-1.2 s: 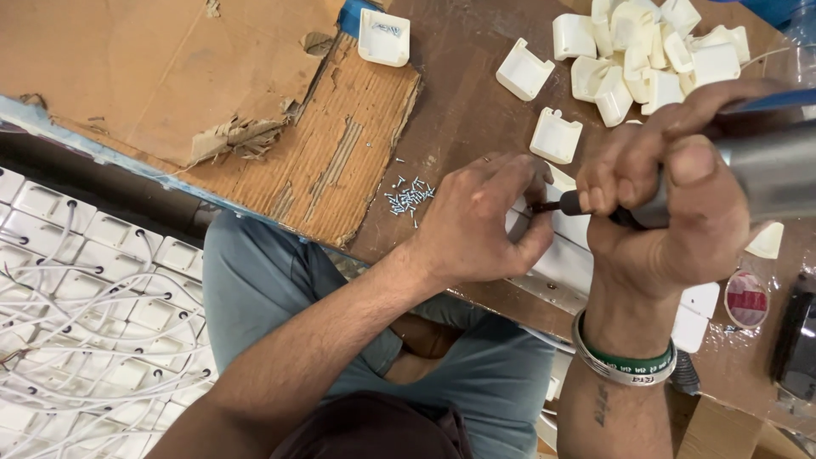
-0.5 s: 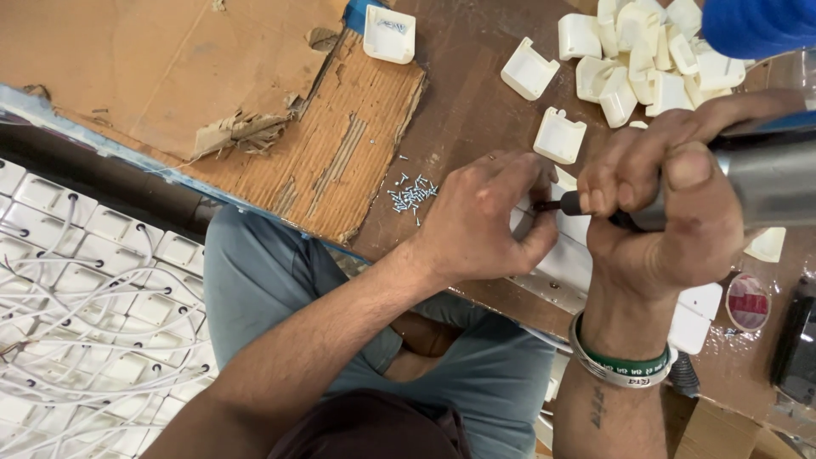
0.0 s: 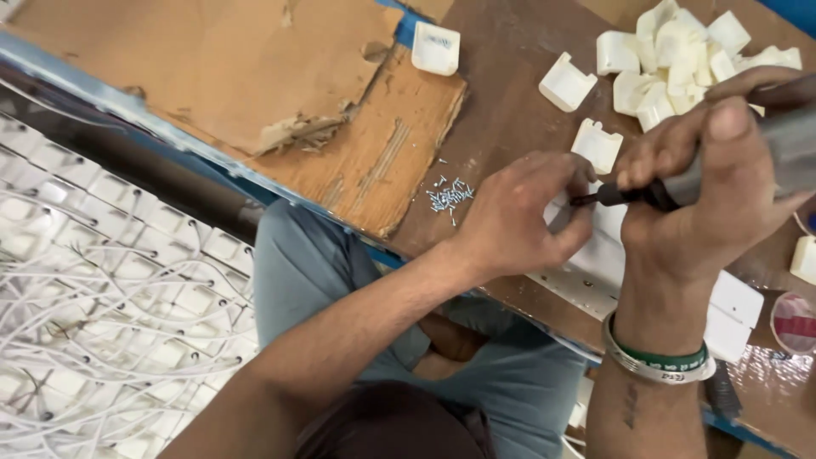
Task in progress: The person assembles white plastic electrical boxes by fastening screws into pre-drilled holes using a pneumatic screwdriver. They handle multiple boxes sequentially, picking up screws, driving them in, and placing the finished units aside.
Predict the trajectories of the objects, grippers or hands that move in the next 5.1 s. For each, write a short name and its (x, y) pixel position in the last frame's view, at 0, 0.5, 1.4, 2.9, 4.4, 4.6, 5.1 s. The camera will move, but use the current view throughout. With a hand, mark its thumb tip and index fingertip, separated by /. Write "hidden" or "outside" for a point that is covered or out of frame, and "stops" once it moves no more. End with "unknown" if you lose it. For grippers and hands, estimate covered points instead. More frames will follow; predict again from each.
silver pneumatic screwdriver: (727, 166) (752, 422) outside outside outside outside outside
white electrical box: (618, 270) (625, 254) (625, 254) (625, 254) (611, 245) stops
small metal screw: hidden hidden (522, 353) (671, 393) hidden hidden hidden
left hand: (586, 214)/(583, 183) (444, 147)/(445, 139) (516, 353)/(524, 350) (695, 403)/(752, 373) (694, 359)/(683, 273) (697, 360)/(689, 274) (702, 359)/(683, 277)
right hand: (729, 121)/(722, 122) (775, 403)/(755, 414) (786, 446)/(732, 411) outside outside outside outside

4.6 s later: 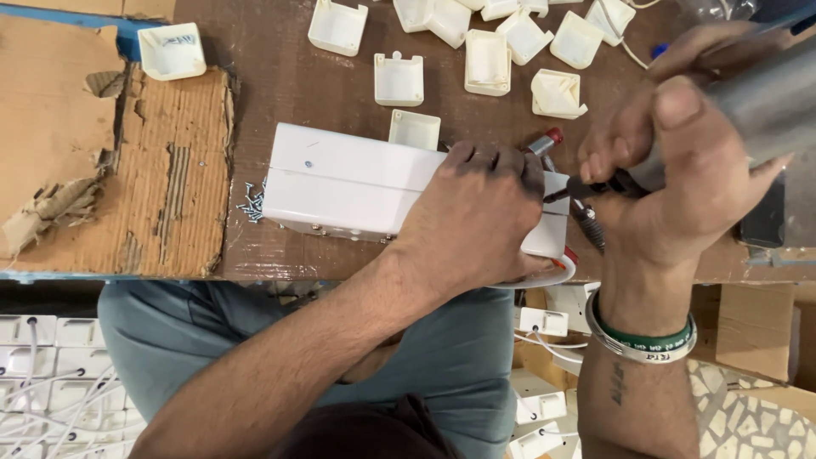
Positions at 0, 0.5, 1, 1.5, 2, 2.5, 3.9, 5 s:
silver pneumatic screwdriver: (714, 134) (714, 142) (711, 142) (708, 134) (703, 140) (714, 114) (660, 147) (676, 170)
white electrical box: (414, 194) (410, 190) (410, 188) (411, 187) (414, 187) (420, 184) (417, 203) (390, 279)
left hand: (549, 270)/(502, 185) (552, 268)/(499, 191) (542, 258)/(497, 198) (549, 260)/(499, 189) (554, 264)/(499, 190) (551, 261)/(508, 190) (461, 138)/(444, 84) (273, 209)/(269, 180)
right hand: (671, 91)/(669, 88) (657, 116)/(658, 105) (640, 125)/(661, 96) (634, 119)/(655, 98) (623, 114)/(650, 94) (639, 89)/(670, 66) (641, 158)/(687, 138) (457, 332)/(511, 308)

